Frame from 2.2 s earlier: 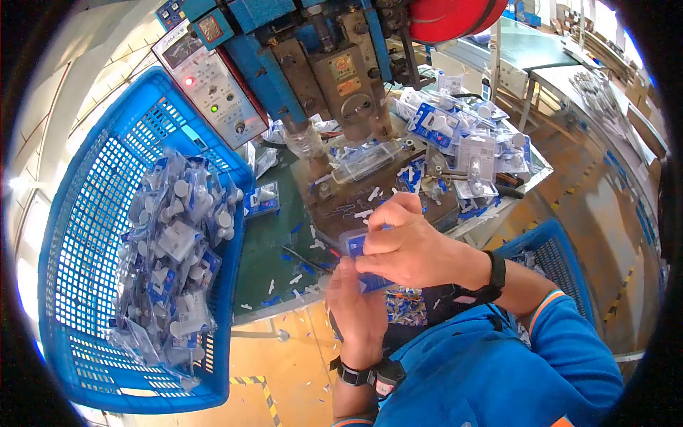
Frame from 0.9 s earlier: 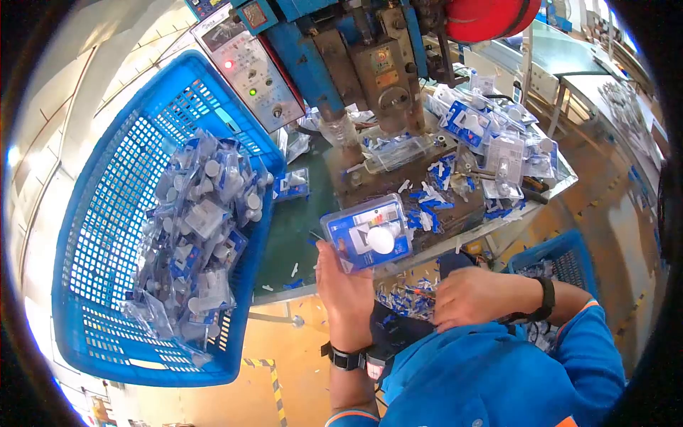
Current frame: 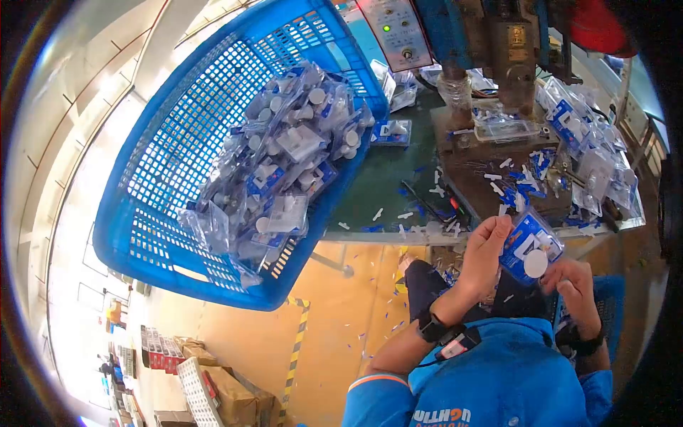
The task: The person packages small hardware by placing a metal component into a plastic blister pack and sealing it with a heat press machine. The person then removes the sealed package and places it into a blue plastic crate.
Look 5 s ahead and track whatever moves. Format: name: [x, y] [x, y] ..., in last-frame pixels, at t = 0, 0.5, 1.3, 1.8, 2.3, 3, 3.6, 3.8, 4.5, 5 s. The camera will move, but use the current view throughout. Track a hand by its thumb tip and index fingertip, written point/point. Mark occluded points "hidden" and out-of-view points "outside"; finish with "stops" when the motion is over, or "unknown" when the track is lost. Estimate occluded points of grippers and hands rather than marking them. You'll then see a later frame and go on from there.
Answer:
clear blister pack with blue card: [528, 248] [545, 273] hidden hidden hidden hidden hidden hidden hidden hidden
clear blister pack with blue card: [285, 215] [285, 215] [285, 215] [283, 214] [292, 208] [533, 176] [517, 142] stops
left hand: [502, 217]/[512, 231] [529, 244]/[529, 248] [299, 242]/[296, 223] [280, 238]/[279, 229] [287, 231]/[281, 226] [491, 187]/[495, 150] [505, 177]/[511, 158] stops
right hand: [552, 288]/[548, 287] [568, 279]/[569, 281] [544, 374]/[525, 375] [532, 344]/[516, 344] [521, 325]/[511, 317] [573, 204]/[570, 186] [550, 171]/[544, 159] [548, 165]/[542, 153] [540, 171]/[539, 158] [539, 171]/[539, 157]

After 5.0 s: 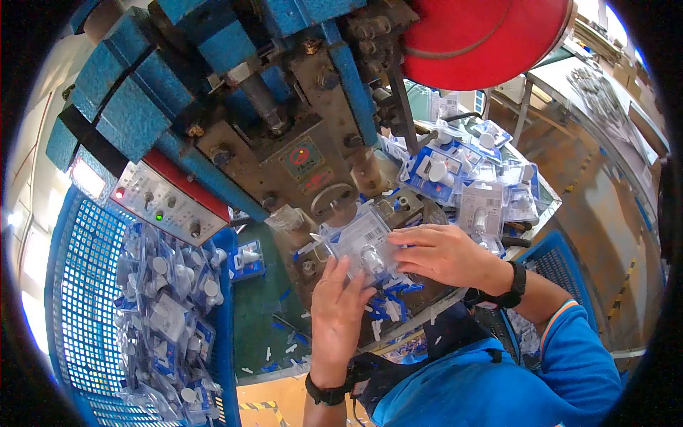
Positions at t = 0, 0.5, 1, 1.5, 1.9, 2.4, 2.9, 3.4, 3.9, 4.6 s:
clear blister pack with blue card: [362, 246] [362, 246] [358, 240] [364, 245] [355, 313] [363, 365] [359, 363] [352, 367] [339, 377] [352, 379]
left hand: [366, 291]/[360, 275] [365, 291]/[361, 275] [361, 291]/[357, 274] [368, 285]/[361, 263] [370, 341]/[343, 320] [327, 367]/[341, 353] [337, 376]/[348, 359] [326, 384]/[338, 362] [306, 387]/[315, 358] [322, 387]/[332, 366]
right hand: [403, 271]/[398, 257] [404, 270]/[398, 258] [406, 265]/[398, 258] [407, 276]/[401, 267] [407, 339]/[403, 310] [390, 347]/[368, 336] [360, 378]/[352, 371] [363, 386]/[356, 386] [353, 393]/[348, 386] [362, 379]/[347, 379]

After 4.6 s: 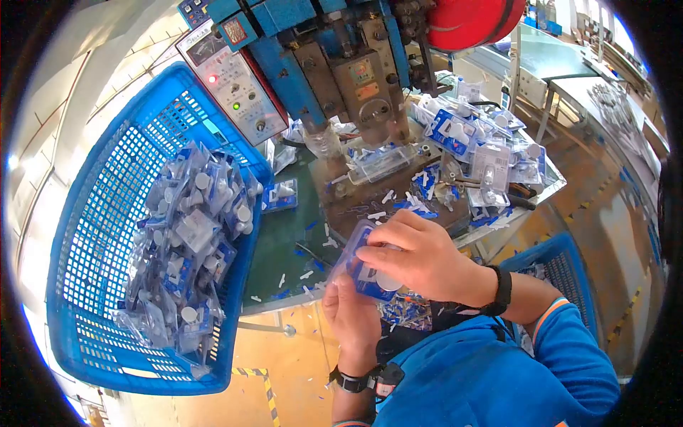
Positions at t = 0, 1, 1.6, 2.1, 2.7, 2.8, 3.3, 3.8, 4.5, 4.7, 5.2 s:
clear blister pack with blue card: [193, 321] [193, 321] [193, 319] [381, 219] [392, 173] [392, 172] [391, 170] [389, 169] [389, 169] [390, 169] [385, 159]
left hand: [339, 278]/[352, 258] [352, 278]/[358, 264] [198, 327]/[184, 326] [344, 228]/[349, 232] [393, 216]/[388, 192] [388, 214]/[387, 192] [383, 210]/[384, 187] [384, 212]/[385, 186] [382, 212]/[386, 187] [382, 213]/[387, 186] [385, 202]/[385, 174]
right hand: [379, 267]/[368, 255] [436, 315]/[423, 268] [564, 262]/[568, 240] [445, 240]/[429, 220] [430, 194]/[421, 184] [428, 194]/[419, 184] [424, 190]/[416, 180] [423, 191]/[415, 183] [424, 192]/[415, 181] [425, 192]/[416, 182] [422, 182]/[414, 173]

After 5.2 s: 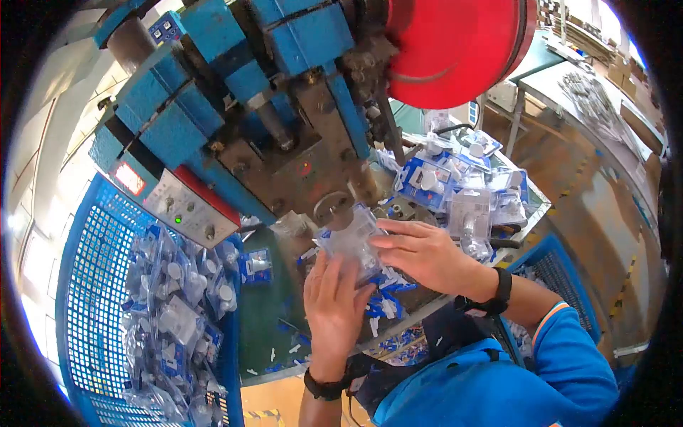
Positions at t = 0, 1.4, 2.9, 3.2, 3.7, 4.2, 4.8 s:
clear blister pack with blue card: [352, 243] [371, 350] [360, 349] [357, 356] [362, 361] [380, 362] [387, 370]
left hand: [358, 287]/[353, 262] [345, 356]/[351, 342] [347, 372]/[353, 350] [336, 382]/[342, 360] [342, 370]/[352, 350] [346, 366]/[359, 358] [352, 366]/[364, 360]
right hand: [395, 266]/[386, 257] [392, 341]/[376, 318] [362, 362]/[370, 360] [359, 369]/[357, 356] [364, 371]/[370, 360] [369, 368]/[377, 360] [383, 371]/[387, 362]

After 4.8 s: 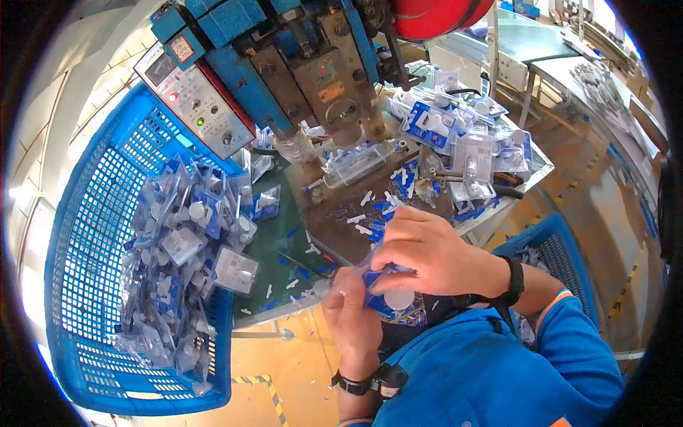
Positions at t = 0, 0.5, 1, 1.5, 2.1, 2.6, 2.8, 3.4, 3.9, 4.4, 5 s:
clear blister pack with blue card: [386, 283] [384, 290] [378, 266] [371, 253] [364, 255] [363, 254] [368, 253] [361, 255] [333, 264] [420, 257] hidden
left hand: [350, 278]/[363, 274] [351, 278]/[366, 280] [340, 286]/[360, 259] [337, 288]/[357, 261] [331, 290]/[356, 257] [334, 289]/[353, 266] [338, 291]/[356, 262] [331, 298]/[335, 267] [290, 298]/[301, 264] [364, 274]/[375, 248] [244, 283]/[214, 286]
right hand: [383, 282]/[387, 267] [385, 281]/[381, 274] [370, 286]/[367, 264] [360, 279]/[368, 275] [357, 272]/[367, 269] [362, 281]/[358, 268] [361, 276]/[369, 270] [370, 252]/[375, 245] [431, 333]/[436, 320] [457, 245]/[451, 221] [499, 258]/[495, 233]

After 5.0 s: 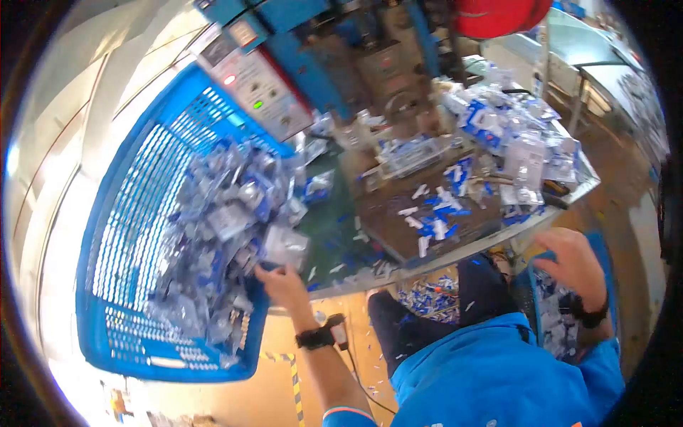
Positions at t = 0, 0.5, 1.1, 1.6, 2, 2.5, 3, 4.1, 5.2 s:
clear blister pack with blue card: [284, 247] [399, 208] [428, 159] [425, 157] [423, 156] [424, 154] [429, 154] [421, 159] [432, 262]
left hand: [288, 263]/[257, 264] [370, 229]/[374, 220] [422, 222]/[414, 192] [416, 209]/[416, 186] [415, 206]/[416, 183] [416, 206]/[417, 183] [415, 207]/[417, 184] [414, 206]/[415, 185] [407, 261]/[415, 247]
right hand: [538, 268]/[538, 243] [462, 238]/[454, 216] [459, 198]/[453, 186] [452, 189]/[450, 179] [452, 189]/[450, 180] [454, 190]/[449, 178] [454, 190]/[450, 181] [450, 200]/[440, 184] [442, 246]/[433, 221]

